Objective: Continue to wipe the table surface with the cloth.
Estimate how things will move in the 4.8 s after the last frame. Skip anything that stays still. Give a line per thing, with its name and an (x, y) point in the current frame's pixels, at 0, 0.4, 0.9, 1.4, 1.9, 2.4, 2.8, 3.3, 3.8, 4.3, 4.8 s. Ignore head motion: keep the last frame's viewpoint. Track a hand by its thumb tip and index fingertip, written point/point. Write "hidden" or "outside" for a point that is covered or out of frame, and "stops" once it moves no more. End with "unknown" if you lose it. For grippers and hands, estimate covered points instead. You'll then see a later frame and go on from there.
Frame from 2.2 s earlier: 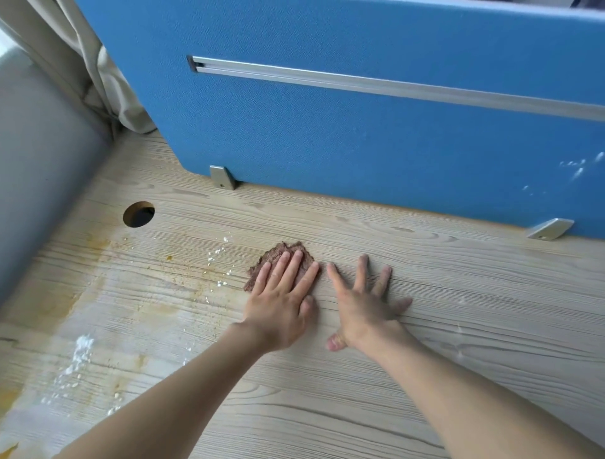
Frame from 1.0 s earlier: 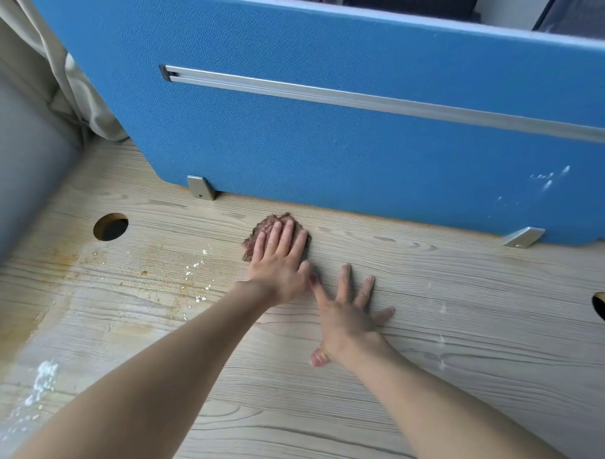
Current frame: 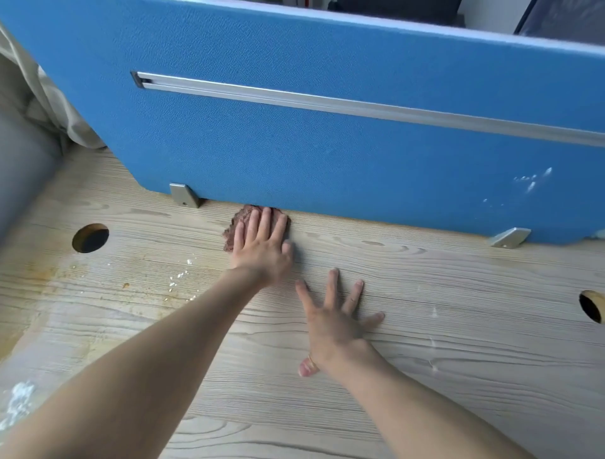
brown cloth: (255, 228) (250, 238) (241, 259) (229, 259) (223, 263) (213, 279) (215, 291) (216, 317) (220, 311) (199, 311) (204, 307)
left hand: (287, 240)/(282, 212) (277, 250)/(275, 223) (262, 275)/(265, 244) (252, 271)/(252, 241) (247, 276)/(245, 245) (247, 293)/(241, 260) (247, 307)/(240, 272) (251, 338)/(246, 297) (230, 327)/(224, 321) (179, 309)/(173, 279) (219, 328)/(212, 287)
right hand: (301, 372)/(300, 278) (303, 371)/(301, 279) (281, 380)/(281, 286) (284, 377)/(282, 286) (284, 377)/(281, 285) (282, 379)/(280, 286) stops

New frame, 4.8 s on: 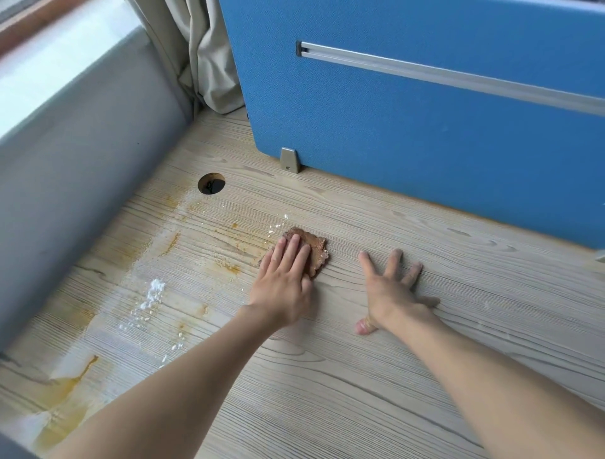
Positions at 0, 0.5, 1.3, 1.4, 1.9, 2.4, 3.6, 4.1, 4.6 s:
brown cloth: (298, 254) (296, 264) (287, 279) (286, 278) (285, 315) (269, 312) (246, 340) (232, 348) (233, 378)
left hand: (310, 272)/(305, 240) (313, 277)/(303, 244) (306, 285)/(292, 255) (308, 287)/(294, 257) (313, 331)/(296, 291) (290, 319)/(273, 286) (269, 349)/(250, 313) (255, 354)/(236, 318) (259, 388)/(240, 347)
right hand: (357, 330)/(361, 249) (329, 350)/(338, 270) (322, 368)/(325, 292) (324, 392)/(319, 306) (328, 388)/(314, 310) (331, 388)/(316, 304) (314, 442)/(294, 346) (316, 440)/(295, 344) outside/(276, 373)

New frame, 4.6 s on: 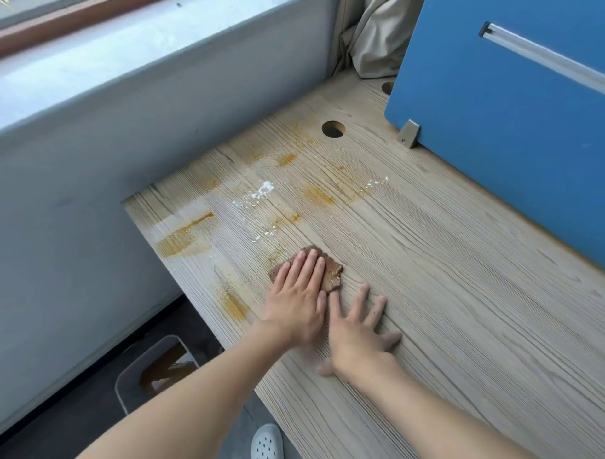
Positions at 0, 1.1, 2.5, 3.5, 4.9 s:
brown cloth: (307, 271) (279, 283) (220, 289) (224, 261) (254, 238)
left hand: (325, 286)/(320, 253) (301, 301)/(292, 265) (241, 306)/(239, 270) (244, 273)/(239, 243) (265, 259)/(273, 229)
right hand: (317, 368)/(335, 288) (321, 363)/(336, 285) (281, 363)/(302, 283) (279, 329)/(300, 261) (293, 311)/(316, 246)

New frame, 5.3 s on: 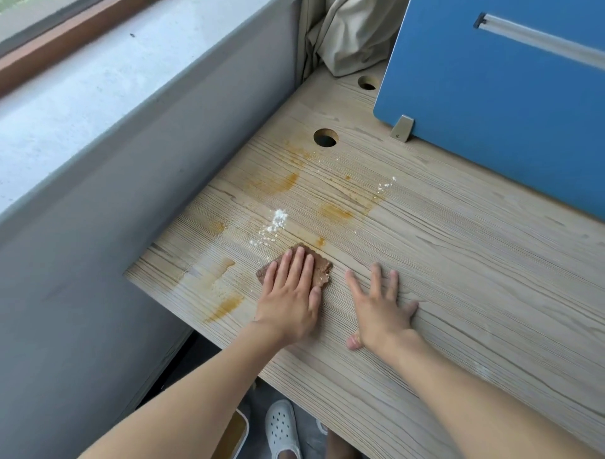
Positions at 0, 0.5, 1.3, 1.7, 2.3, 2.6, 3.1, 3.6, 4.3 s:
brown cloth: (295, 270) (305, 272) (319, 268) (327, 260) (334, 237) (339, 233) (344, 225) (356, 230) (367, 221)
left hand: (319, 286)/(308, 252) (332, 294)/(322, 257) (343, 291)/(337, 256) (350, 284)/(345, 249) (357, 252)/(348, 222) (361, 247)/(354, 219) (374, 245)/(360, 214) (379, 250)/(371, 220) (388, 242)/(382, 213)
right hand: (348, 341)/(350, 267) (348, 341)/(350, 268) (357, 306)/(379, 244) (358, 307)/(377, 246) (362, 296)/(381, 242) (371, 288)/(389, 233) (371, 288)/(388, 232) (372, 281)/(394, 223) (383, 267)/(410, 215)

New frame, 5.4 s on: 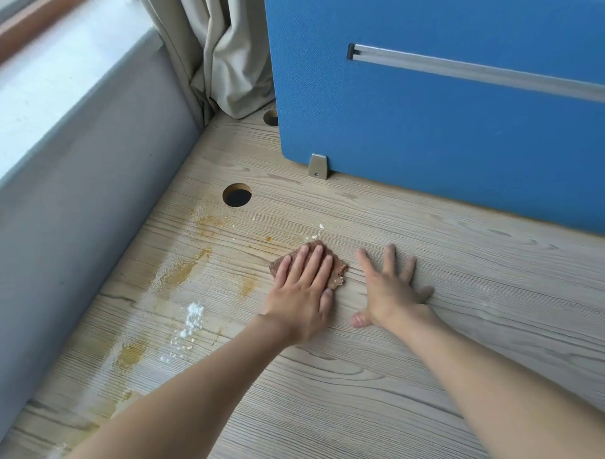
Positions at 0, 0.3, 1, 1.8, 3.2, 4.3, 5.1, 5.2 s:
brown cloth: (309, 267) (309, 251) (316, 235) (345, 219) (327, 199) (317, 199) (336, 219) (328, 228)
left hand: (330, 290)/(328, 253) (333, 269)/(327, 237) (340, 250)/(335, 220) (362, 232)/(363, 207) (322, 207)/(319, 215) (315, 206)/(325, 216) (319, 205)/(326, 226) (321, 220)/(319, 229)
right hand: (349, 322)/(360, 247) (350, 322)/(360, 246) (349, 323)/(359, 246) (350, 324)/(358, 249) (353, 323)/(360, 244) (322, 219)/(322, 231) (350, 213)/(332, 208) (348, 224)/(338, 224)

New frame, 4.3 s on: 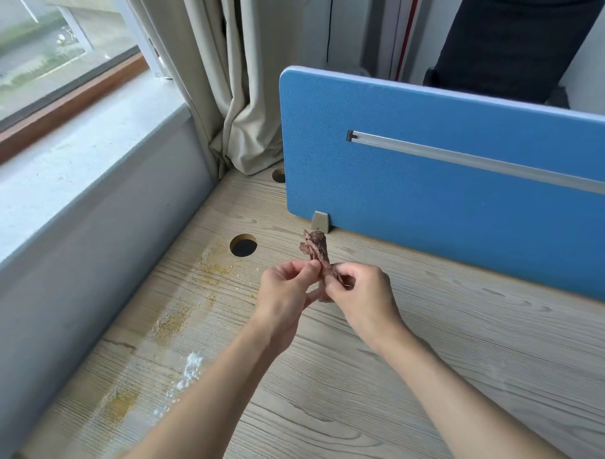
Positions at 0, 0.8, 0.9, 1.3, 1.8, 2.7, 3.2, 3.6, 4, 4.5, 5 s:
brown cloth: (319, 257) (336, 276) (328, 284) (313, 276) (298, 259) (297, 239) (306, 246) (305, 260) (299, 269) (293, 274) (284, 279)
left hand: (316, 264)/(325, 274) (320, 262)/(326, 282) (321, 276)/(319, 284) (304, 265)/(295, 241) (322, 276)/(310, 246) (312, 254)/(307, 228) (317, 265)/(313, 239) (313, 281)/(313, 252) (303, 289)/(307, 260) (290, 290)/(297, 261) (288, 297)/(290, 267)
right hand: (322, 276)/(322, 288) (349, 271)/(332, 265) (347, 281)/(337, 280) (316, 343)/(341, 283) (318, 355)/(336, 292) (320, 356)/(334, 295) (319, 357)/(333, 295) (319, 357)/(333, 294) (320, 357)/(333, 296) (319, 356)/(332, 294) (307, 383)/(320, 306)

